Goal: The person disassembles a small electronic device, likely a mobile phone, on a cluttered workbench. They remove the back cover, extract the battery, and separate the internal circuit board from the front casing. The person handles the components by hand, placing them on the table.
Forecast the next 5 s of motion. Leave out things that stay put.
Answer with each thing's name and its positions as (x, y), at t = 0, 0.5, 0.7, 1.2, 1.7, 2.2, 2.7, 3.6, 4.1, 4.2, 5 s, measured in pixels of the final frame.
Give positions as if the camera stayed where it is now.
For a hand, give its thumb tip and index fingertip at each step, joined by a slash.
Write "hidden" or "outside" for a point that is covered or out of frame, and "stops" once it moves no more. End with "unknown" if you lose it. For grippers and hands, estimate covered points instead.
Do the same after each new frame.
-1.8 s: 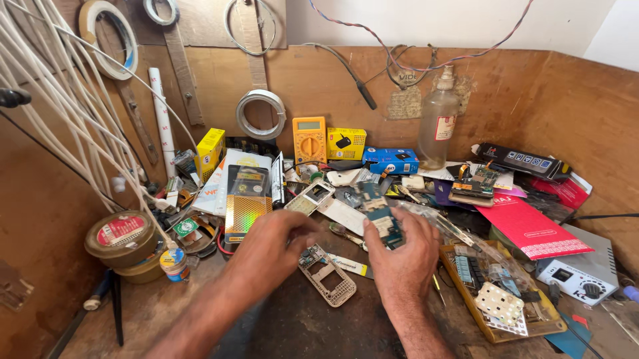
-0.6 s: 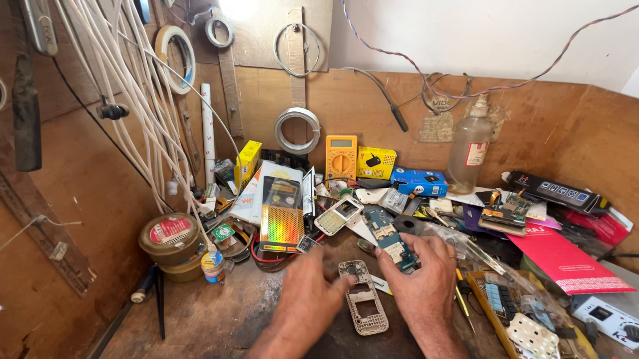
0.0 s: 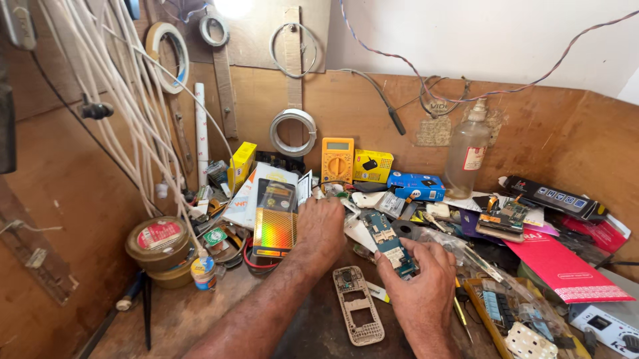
blue-green phone circuit board: (389, 244) (389, 247) (389, 246) (385, 247) (380, 252) (371, 256) (345, 246) stops
white phone front casing with keypad: (341, 203) (337, 220) (324, 227) (324, 235) (267, 217) (251, 229) (248, 229) (245, 226) (285, 243) (294, 250) (302, 299)
left hand: (332, 226)/(334, 213) (351, 232)/(338, 219) (339, 229)/(328, 217) (342, 239)/(319, 220) (286, 221)/(269, 203) (272, 229)/(250, 210) (268, 229)/(241, 212) (266, 232)/(234, 209) (299, 262)/(276, 215) (309, 269)/(288, 219) (300, 274)/(302, 253)
right hand: (380, 258)/(403, 242) (380, 260)/(403, 244) (380, 259)/(402, 244) (380, 260)/(402, 243) (373, 265)/(394, 250) (364, 270)/(387, 254) (333, 274)/(338, 264) (283, 268)/(291, 263) (365, 283)/(362, 271) (368, 286)/(362, 281) (324, 257)/(326, 256)

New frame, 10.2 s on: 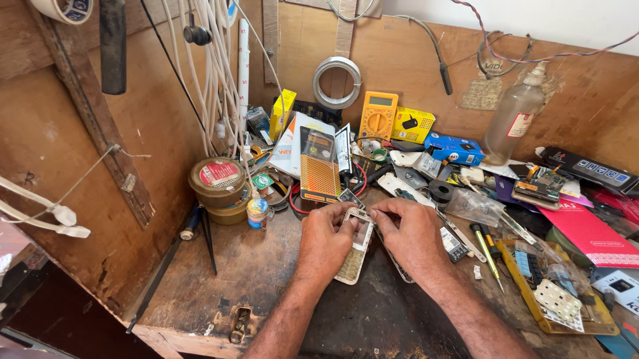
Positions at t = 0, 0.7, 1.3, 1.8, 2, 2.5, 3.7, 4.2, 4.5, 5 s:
blue-green phone circuit board: (406, 196) (406, 196) (406, 196) (406, 196) (406, 196) (406, 196) (427, 204) (378, 226) (367, 229) (363, 231)
white phone front casing with keypad: (353, 246) (354, 248) (355, 246) (354, 246) (354, 246) (351, 242) (362, 237) (350, 237) (346, 234) (346, 232)
left hand: (353, 220)/(355, 207) (354, 220)/(355, 206) (353, 220)/(355, 207) (354, 219)/(358, 206) (354, 218)/(359, 204) (351, 213)/(354, 203) (350, 211)/(357, 202) (331, 197)/(348, 198) (325, 193)/(349, 198) (334, 200)/(348, 196)
right hand: (375, 214)/(376, 210) (374, 217)/(375, 211) (380, 214)/(380, 209) (372, 209)/(375, 216) (374, 210)/(377, 220) (407, 250)/(431, 238) (418, 215)/(437, 208) (366, 241)/(388, 222) (361, 244)/(380, 221) (351, 248)/(372, 221)

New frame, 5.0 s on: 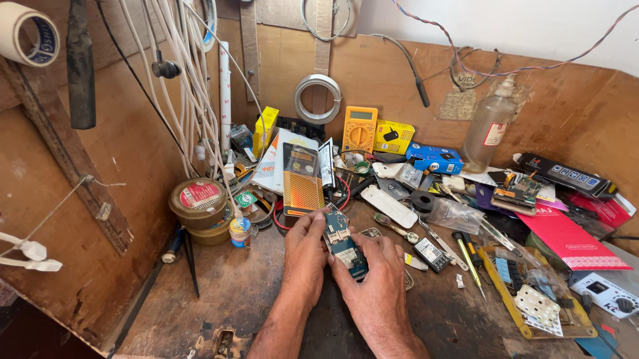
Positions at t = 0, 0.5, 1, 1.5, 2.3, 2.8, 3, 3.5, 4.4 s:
blue-green phone circuit board: (344, 244) (339, 239) (341, 234) (340, 233) (337, 235) (337, 236) (335, 233) (354, 228) (367, 237)
white phone front casing with keypad: (330, 245) (336, 244) (339, 237) (337, 236) (336, 237) (335, 238) (333, 235) (352, 231) (367, 240)
left hand: (317, 214)/(332, 209) (319, 216)/(325, 208) (323, 211)/(325, 201) (340, 231)/(322, 198) (337, 232)/(317, 199) (336, 232)/(316, 199) (334, 230)/(314, 200) (340, 222)/(323, 206) (373, 243)/(371, 213)
right hand: (334, 261)/(354, 234) (361, 251)/(368, 241) (345, 266)/(365, 240) (345, 264)/(364, 240) (352, 257)/(364, 244) (350, 259)/(361, 245) (347, 256)/(363, 239) (369, 254)/(389, 226) (395, 217)/(397, 211)

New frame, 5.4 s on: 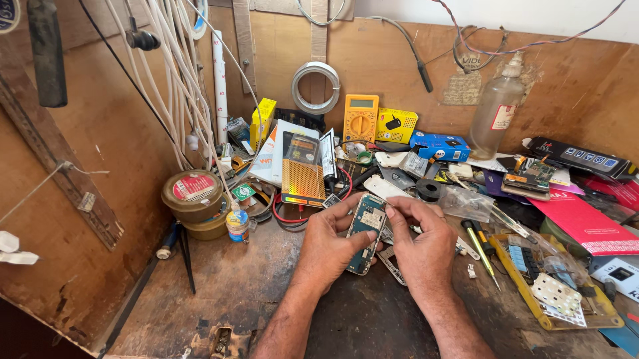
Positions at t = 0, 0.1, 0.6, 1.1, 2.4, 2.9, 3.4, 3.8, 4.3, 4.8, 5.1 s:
blue-green phone circuit board: (364, 233) (365, 233) (370, 237) (375, 234) (383, 227) (348, 199) (347, 211) (343, 213) stops
white phone front casing with keypad: (366, 236) (367, 236) (372, 240) (377, 237) (385, 230) (348, 201) (351, 208) (348, 210) stops
left hand: (375, 238)/(371, 195) (375, 237)/(369, 195) (380, 241)/(376, 198) (380, 236)/(379, 208) (379, 240)/(377, 221) (357, 213)/(350, 201) (355, 211)/(348, 201) (355, 218)/(350, 206) (346, 211)/(338, 203) stops
right hand: (390, 212)/(393, 202) (394, 207)/(395, 197) (394, 204)/(392, 203) (400, 204)/(397, 200) (395, 211)/(402, 199) (374, 222)/(380, 211) (371, 230)/(379, 219) (366, 231)/(372, 223) (365, 234)/(375, 219) (371, 233)/(377, 224) (362, 237)/(367, 228)

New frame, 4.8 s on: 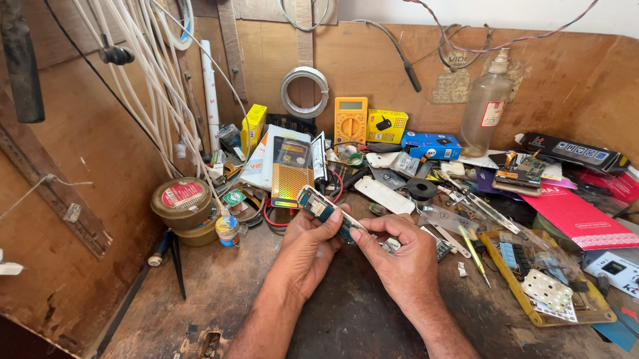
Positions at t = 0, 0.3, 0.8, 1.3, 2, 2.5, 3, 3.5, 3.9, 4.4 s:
blue-green phone circuit board: (330, 214) (328, 218) (326, 218) (326, 217) (325, 223) (319, 239) (303, 255) (311, 258) (307, 254) (317, 229)
white phone front casing with keypad: (334, 210) (332, 214) (329, 217) (326, 219) (325, 229) (319, 243) (305, 258) (313, 260) (310, 257) (319, 233)
left hand: (336, 214)/(331, 204) (336, 215)/(327, 206) (338, 215)/(329, 206) (330, 209)/(326, 203) (326, 217)/(304, 202) (325, 232)/(308, 211) (302, 253)/(293, 233) (320, 272)/(312, 239) (317, 268)/(304, 221) (329, 247)/(312, 204)
right hand: (358, 235)/(363, 225) (349, 238)/(355, 229) (350, 236)/(355, 231) (364, 224)/(367, 216) (358, 231)/(359, 215) (359, 235)/(359, 222) (353, 268)/(353, 256) (343, 271)/(349, 260) (350, 234)/(351, 241) (356, 221)/(354, 221)

